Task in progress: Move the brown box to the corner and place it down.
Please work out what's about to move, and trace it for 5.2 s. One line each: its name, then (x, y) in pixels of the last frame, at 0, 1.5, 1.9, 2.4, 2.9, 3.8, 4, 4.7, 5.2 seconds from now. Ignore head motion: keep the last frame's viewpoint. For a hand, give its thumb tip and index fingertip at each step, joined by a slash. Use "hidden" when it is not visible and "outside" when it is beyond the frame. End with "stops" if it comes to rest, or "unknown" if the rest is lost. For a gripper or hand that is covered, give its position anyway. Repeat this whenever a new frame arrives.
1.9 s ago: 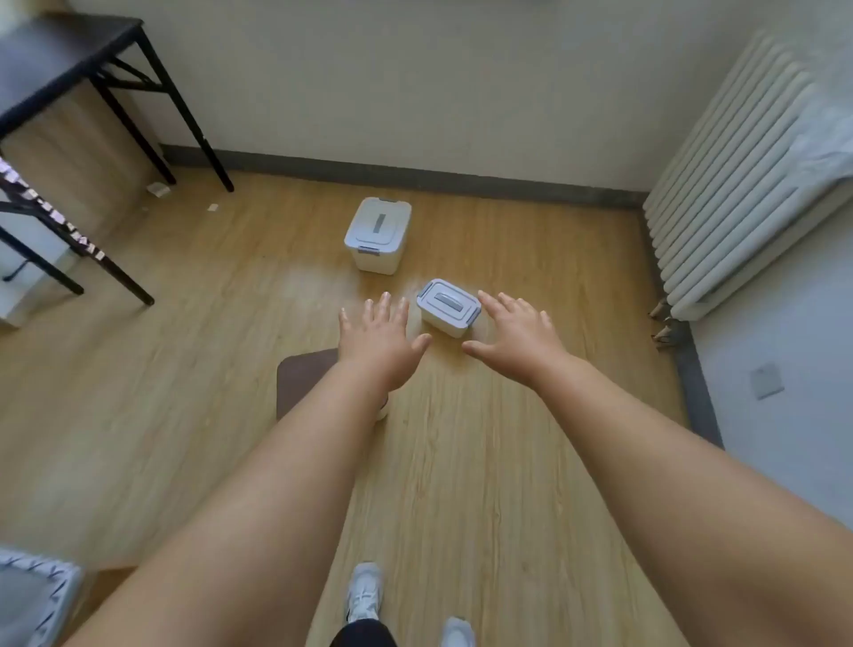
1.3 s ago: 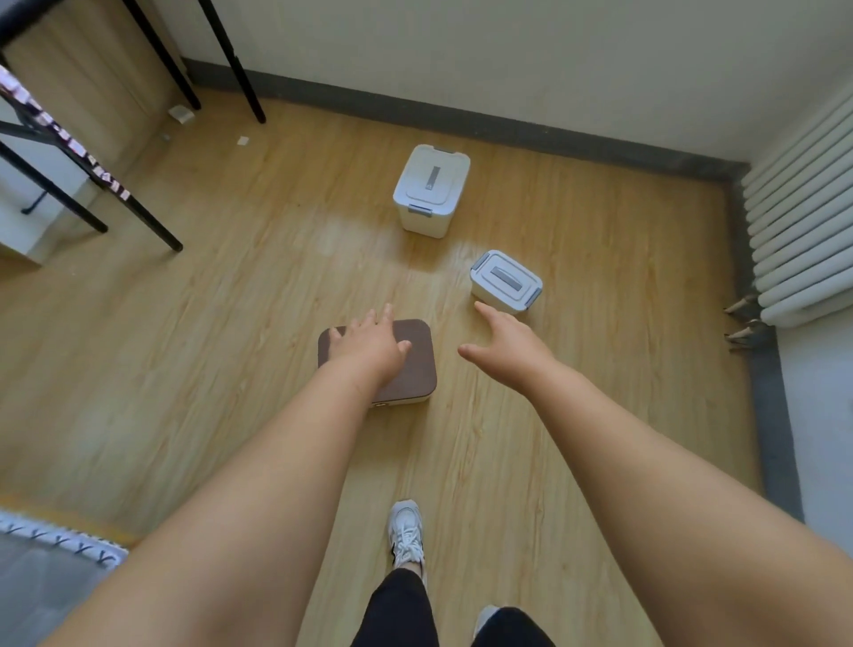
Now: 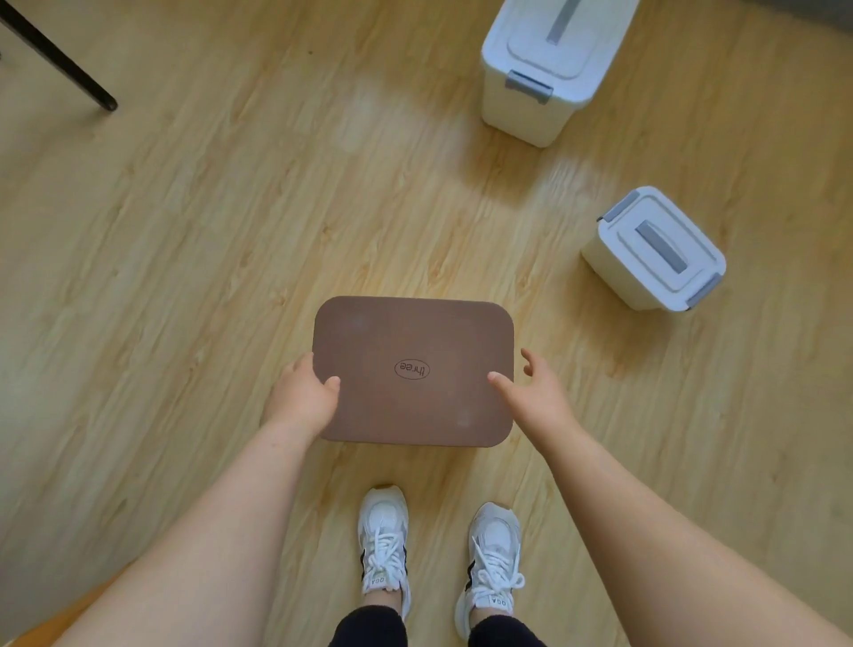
brown-lidded storage box: (413, 371) (492, 377) (730, 405) outside outside outside outside outside outside
left hand: (331, 375)/(306, 354) (391, 348)/(363, 336) (725, 302)/(597, 260) outside outside outside outside outside outside
right hand: (493, 370)/(525, 345) (622, 391)/(644, 374) outside outside outside outside outside outside outside

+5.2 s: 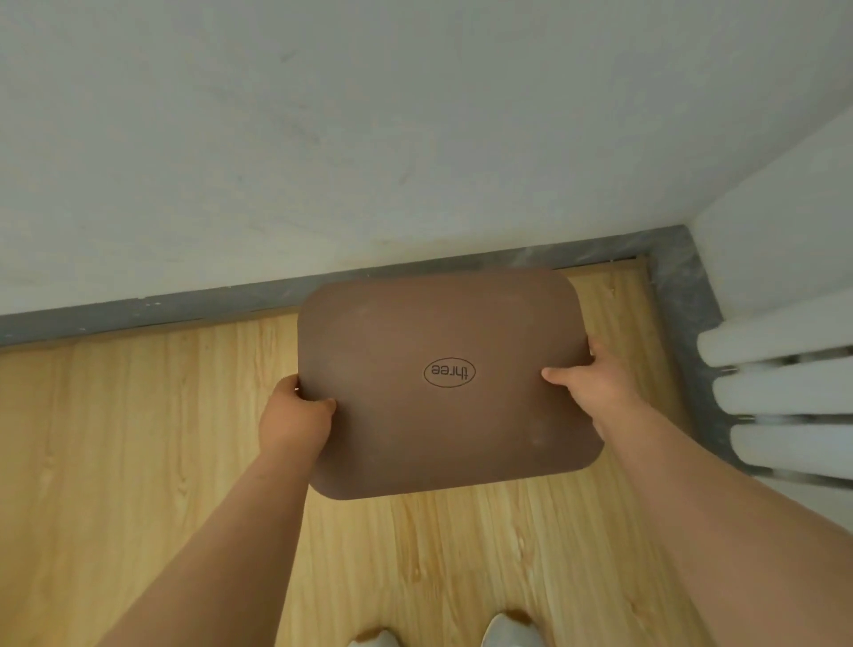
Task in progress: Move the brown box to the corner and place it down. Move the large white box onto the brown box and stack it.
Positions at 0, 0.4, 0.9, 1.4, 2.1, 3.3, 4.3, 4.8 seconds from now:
brown-lidded storage box: (449, 375) (455, 364) (463, 336) (484, 325) stops
left hand: (327, 400)/(310, 376) (345, 390)/(338, 368) (358, 362)/(339, 342) (342, 474)/(290, 427) outside outside outside outside
right hand: (541, 372)/(571, 339) (540, 362)/(576, 322) (546, 327)/(579, 295) (493, 412)/(526, 363) outside outside outside outside

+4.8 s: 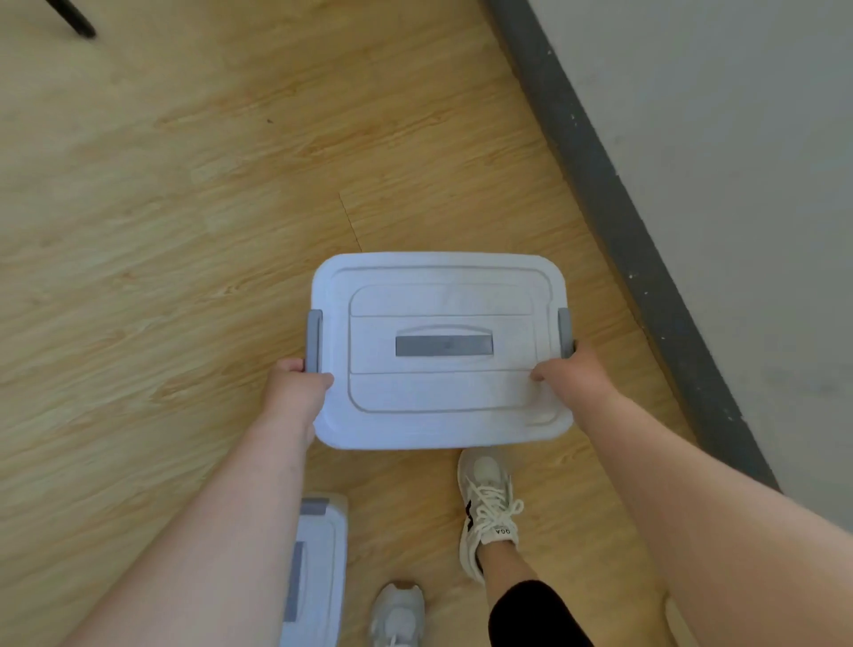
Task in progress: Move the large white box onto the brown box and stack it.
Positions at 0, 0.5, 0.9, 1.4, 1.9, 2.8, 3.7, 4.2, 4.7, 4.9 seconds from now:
brown-lidded storage box: (678, 623) (678, 623) (678, 623) (678, 623) (678, 623) (678, 623) (678, 623) outside outside outside
large white box with gray handle: (444, 348) (546, 455) outside outside outside outside outside outside outside outside
left hand: (328, 376)/(312, 360) (421, 466)/(403, 423) outside outside outside outside outside unknown
right hand: (536, 371)/(555, 349) (702, 615)/(733, 575) outside outside outside outside outside unknown

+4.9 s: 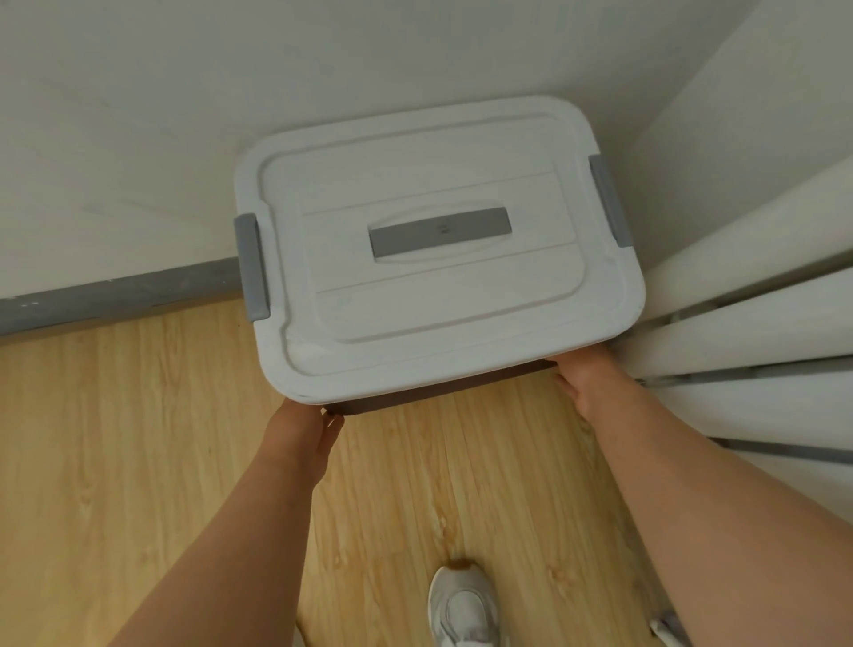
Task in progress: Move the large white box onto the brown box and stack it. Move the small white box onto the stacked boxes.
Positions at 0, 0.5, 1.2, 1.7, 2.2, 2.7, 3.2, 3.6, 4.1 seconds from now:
large white box with gray handle: (440, 237) (443, 241) (446, 255) (468, 238) stops
left hand: (328, 399)/(327, 378) (241, 355)/(275, 354) (275, 375)/(256, 330) (206, 529)/(167, 465) outside outside outside outside outside
right hand: (536, 331)/(538, 322) (648, 328)/(618, 339) (578, 342)/(611, 304) (540, 393)/(571, 345) outside outside outside outside outside

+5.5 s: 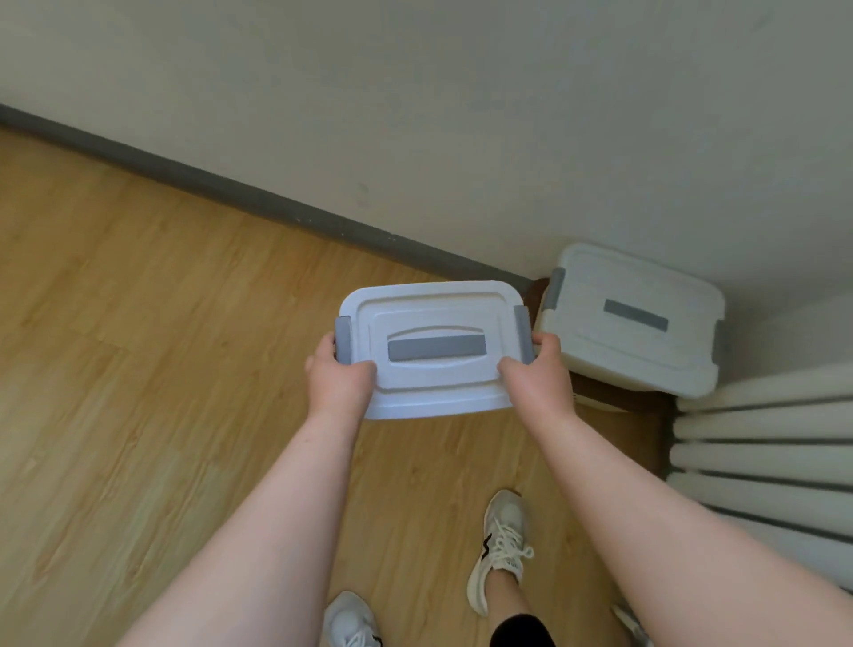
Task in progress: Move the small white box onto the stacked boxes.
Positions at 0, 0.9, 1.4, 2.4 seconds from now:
small white box with gray handle: (436, 348) (700, 292) (678, 302) (679, 286)
left hand: (365, 367)/(349, 333) (636, 291)/(626, 250) (613, 302)/(620, 258) (628, 310)/(620, 276)
right hand: (503, 360)/(529, 334) (766, 326)/(794, 315) (735, 345)/(764, 318) (736, 348)/(747, 333)

